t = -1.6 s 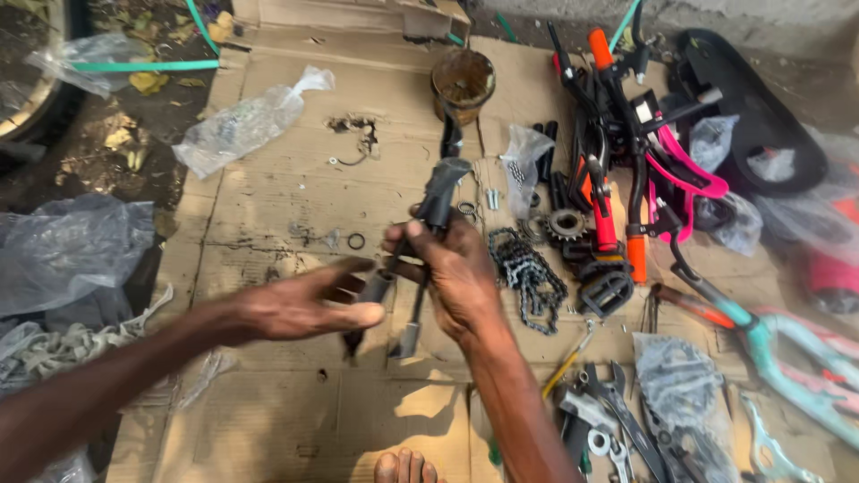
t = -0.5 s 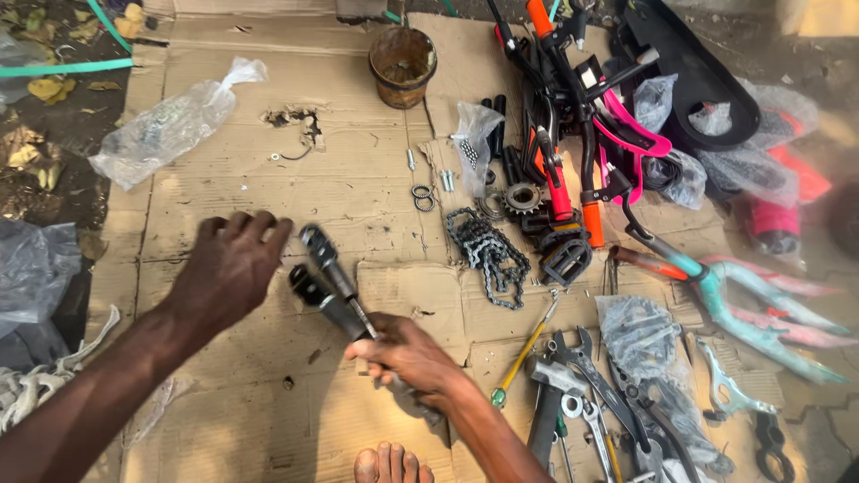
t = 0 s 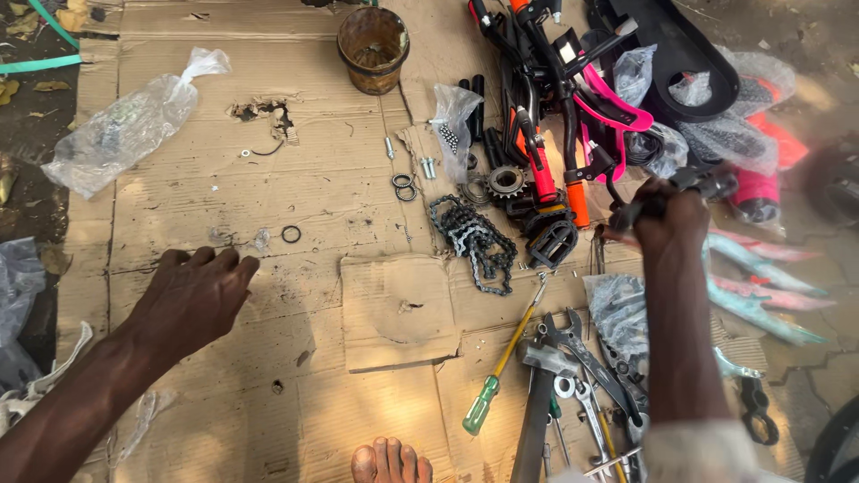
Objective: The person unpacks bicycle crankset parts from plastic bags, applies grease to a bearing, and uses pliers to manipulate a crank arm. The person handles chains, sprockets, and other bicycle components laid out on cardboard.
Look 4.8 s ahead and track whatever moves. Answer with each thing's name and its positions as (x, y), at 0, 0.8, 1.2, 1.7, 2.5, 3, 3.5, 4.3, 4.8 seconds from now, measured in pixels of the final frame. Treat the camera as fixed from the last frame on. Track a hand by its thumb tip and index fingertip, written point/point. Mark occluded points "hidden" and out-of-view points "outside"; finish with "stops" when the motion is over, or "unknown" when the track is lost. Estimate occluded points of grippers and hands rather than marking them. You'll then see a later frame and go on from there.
black kickstand: (678, 188) (659, 179) stops
black kickstand: (664, 201) (665, 160) stops
black chainring with crank: (620, 314) (629, 317) (588, 278) (307, 288) (324, 306) (332, 306) (336, 304) (349, 329) (330, 330)
clear plastic bag: (617, 311) (626, 314) (588, 278) (307, 289) (324, 306) (333, 308) (337, 309) (350, 334) (330, 333)
left hand: (239, 289)/(245, 270) (287, 279)/(286, 254) (325, 239)/(346, 265) (284, 265)/(275, 236) (333, 282)/(311, 251) (344, 288)/(313, 249) (340, 284)/(318, 244) (372, 316)/(370, 276) (339, 303)/(336, 276)
right hand: (669, 176)/(671, 172) (620, 305)/(640, 293) (622, 278)/(629, 271) (354, 260)/(336, 246) (330, 269)/(323, 253) (326, 271)/(323, 261) (339, 275)/(341, 269) (396, 208)/(403, 227) (365, 246)/(371, 245)

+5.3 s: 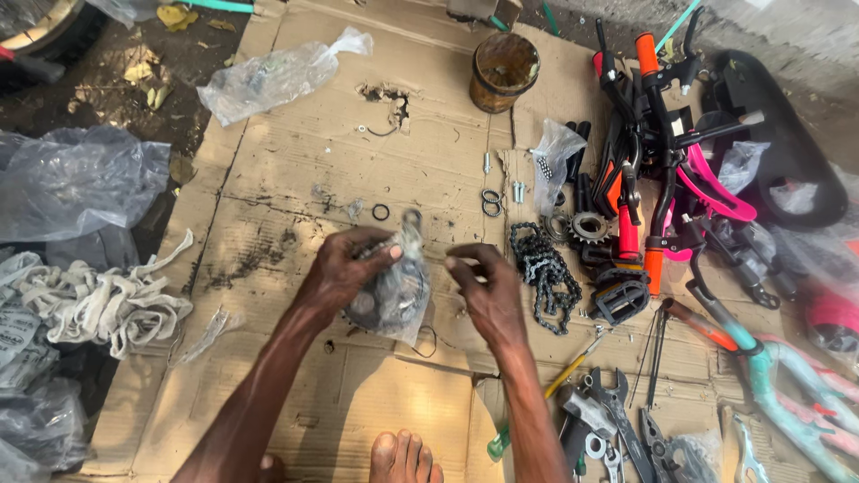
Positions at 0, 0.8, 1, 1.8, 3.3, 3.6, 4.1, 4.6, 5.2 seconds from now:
black chainring with crank: (389, 293) (375, 299) (373, 299) (372, 300) (409, 304) (406, 304) (396, 295) (408, 296) (416, 279)
clear plastic bag: (392, 293) (375, 299) (372, 297) (371, 297) (411, 295) (405, 298) (395, 290) (410, 292) (422, 269)
left hand: (395, 258)/(397, 239) (372, 255)/(362, 244) (366, 259)/(358, 266) (380, 251)/(382, 264) (377, 262)/(376, 267) (388, 246)/(382, 245) (351, 230)/(350, 231) (392, 260)/(370, 257) (398, 249)/(386, 242)
right hand: (444, 272)/(446, 265) (375, 276)/(380, 253) (382, 268)/(386, 253) (394, 259)/(400, 262) (439, 227)/(428, 212) (406, 250)/(399, 239) (421, 267)/(418, 264) (388, 236)/(392, 241) (451, 223)/(438, 221)

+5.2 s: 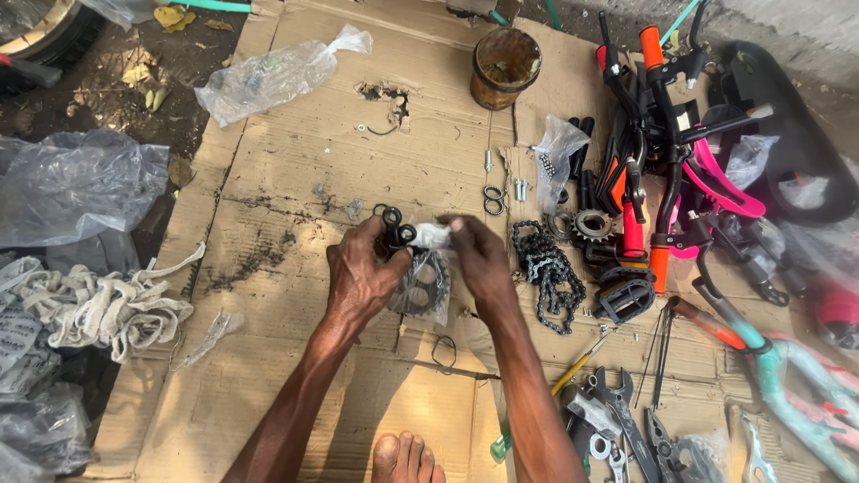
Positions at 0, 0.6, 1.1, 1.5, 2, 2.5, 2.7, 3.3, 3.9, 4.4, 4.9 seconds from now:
black chainring with crank: (420, 280) (425, 284) (395, 260) (395, 243) (354, 225) (370, 237) (389, 257) (365, 224) (372, 246) (413, 275) (393, 289)
clear plastic bag: (425, 271) (426, 277) (412, 254) (392, 215) (383, 229) (397, 258) (410, 255) (364, 286) (296, 396) stops
black crank arm: (393, 235) (387, 228) (382, 222) (337, 196) (305, 202) (308, 209) (347, 219) (327, 225) (320, 220) (385, 242) (388, 249)
left hand: (401, 250)/(389, 243) (424, 280)/(419, 260) (393, 239)/(386, 229) (364, 208)/(358, 205) (327, 199)/(333, 205) (328, 203)/(332, 205) (352, 231)/(359, 222) (332, 212)/(335, 212) (339, 207)/(334, 212) (376, 248)/(375, 234) (376, 258)/(376, 244)
right hand: (455, 224)/(442, 222) (418, 222)/(423, 234) (434, 213)/(435, 215) (415, 271)/(432, 288) (410, 304)/(408, 299) (420, 288)/(427, 283) (427, 290)/(417, 277) (426, 285)/(413, 273) (411, 284)/(452, 252) (458, 263)/(452, 245) (392, 271)/(397, 244)

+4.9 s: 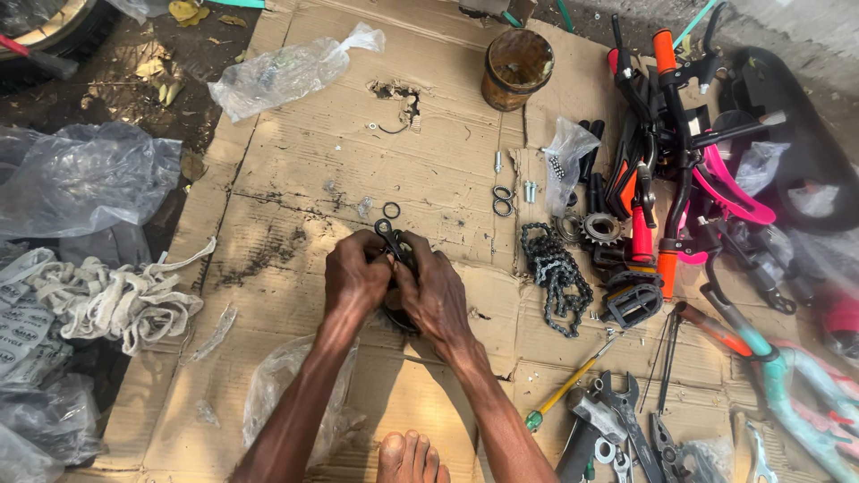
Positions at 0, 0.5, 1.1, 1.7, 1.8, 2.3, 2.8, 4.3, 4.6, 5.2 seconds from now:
black chainring with crank: (403, 288) (406, 312) (457, 308) (446, 274) (446, 274) (446, 274) (437, 279) (530, 156) (524, 136) (528, 137)
black crank arm: (396, 248) (392, 258) (328, 224) (399, 244) (396, 251) (447, 243) (408, 250) (565, 136) (557, 126) (560, 126)
left hand: (385, 257)/(384, 243) (375, 253)/(364, 234) (336, 206)/(336, 194) (384, 220)/(384, 232) (373, 221)/(374, 232) (223, 205)/(222, 187) (287, 231)/(269, 208) (344, 263)/(322, 251) (344, 259)/(322, 250) (326, 243)/(312, 238)
right hand: (400, 270)/(406, 243) (404, 281)/(412, 261) (447, 264)/(444, 251) (395, 261)/(395, 262) (395, 264)/(390, 277) (443, 264)/(448, 276) (414, 256)/(432, 251) (550, 136)/(552, 142) (566, 126)/(563, 130) (725, 412)/(731, 409)

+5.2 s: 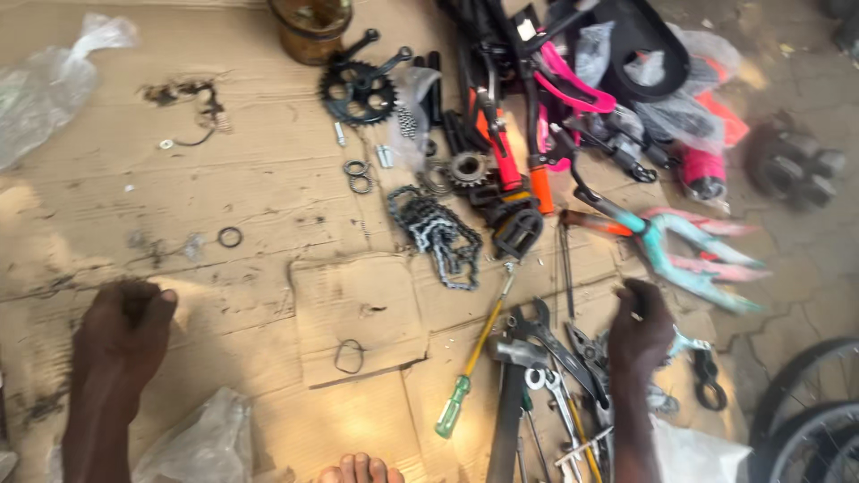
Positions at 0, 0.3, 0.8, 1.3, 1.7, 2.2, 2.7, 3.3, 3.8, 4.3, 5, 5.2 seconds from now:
crankset in knotted plastic bag: hidden (618, 354) (621, 359) (414, 268) (140, 283) (130, 302) (145, 299) (154, 298) (140, 297) (143, 296) (176, 259) (180, 257)
flat silver spanner: (682, 342) (682, 342) (682, 342) (682, 342) (682, 342) (686, 324) (470, 285) (292, 289) stops
small dark metal piece: hidden hidden hidden hidden hidden hidden (667, 363) (667, 363) (613, 294) (448, 147) hidden hidden
left hand: (174, 295)/(157, 295) (201, 294)/(190, 292) (210, 292)/(206, 288) (375, 301)/(359, 291) (126, 277)/(118, 270) (116, 308)/(99, 301) (116, 303)/(107, 301) (122, 291)/(133, 291) (127, 306)/(112, 300) (130, 306)/(124, 300) (170, 280)/(153, 266) (173, 260)/(185, 246)
right hand: (624, 290)/(628, 285) (609, 359)/(632, 346) (627, 350)/(645, 353) (472, 258)/(476, 257) (635, 290)/(642, 278) (673, 313)/(677, 314) (464, 302)/(476, 290) (574, 324)/(581, 306) (606, 292)/(615, 295) (442, 150)/(448, 150) (234, 353)/(242, 310) (246, 315)/(257, 285)

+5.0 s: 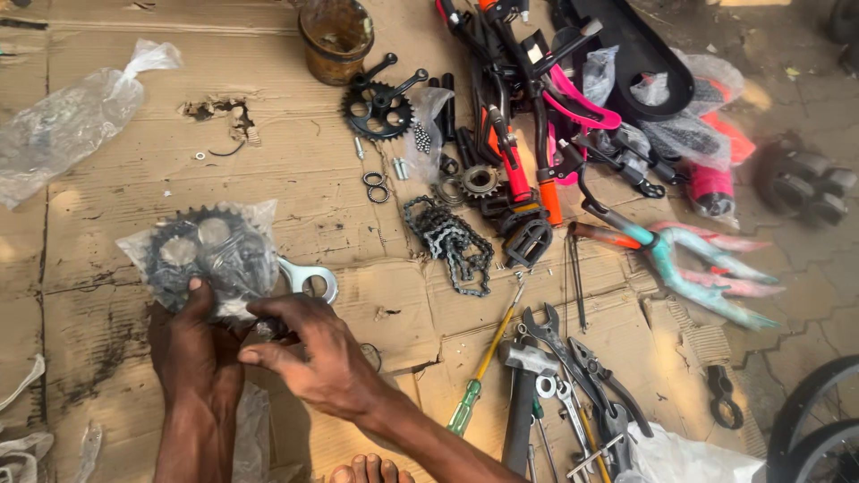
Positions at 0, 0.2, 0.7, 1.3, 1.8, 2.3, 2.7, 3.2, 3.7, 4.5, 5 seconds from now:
crankset in knotted plastic bag: (209, 258) (215, 253) (238, 256) (252, 263) (250, 267) (226, 252) (247, 278) (248, 274) (235, 266) (176, 290) (203, 287)
silver bearing cup ring: hidden hidden hidden hidden hidden hidden hidden outside (208, 368) hidden hidden
left hand: (198, 283)/(182, 269) (204, 262)/(213, 251) (218, 258)/(232, 246) (240, 258)/(253, 254) (247, 257)/(243, 250) (232, 254)/(223, 245) outside unknown
right hand: (256, 350)/(264, 311) (268, 315)/(279, 287) (279, 313)/(268, 298) (278, 312)/(273, 298) (303, 351)/(292, 347) (265, 304)/(275, 286) (301, 299)/(310, 282) (302, 297)/(309, 280) (301, 274)/(296, 267) (252, 349)/(243, 333) (276, 357)/(265, 341)

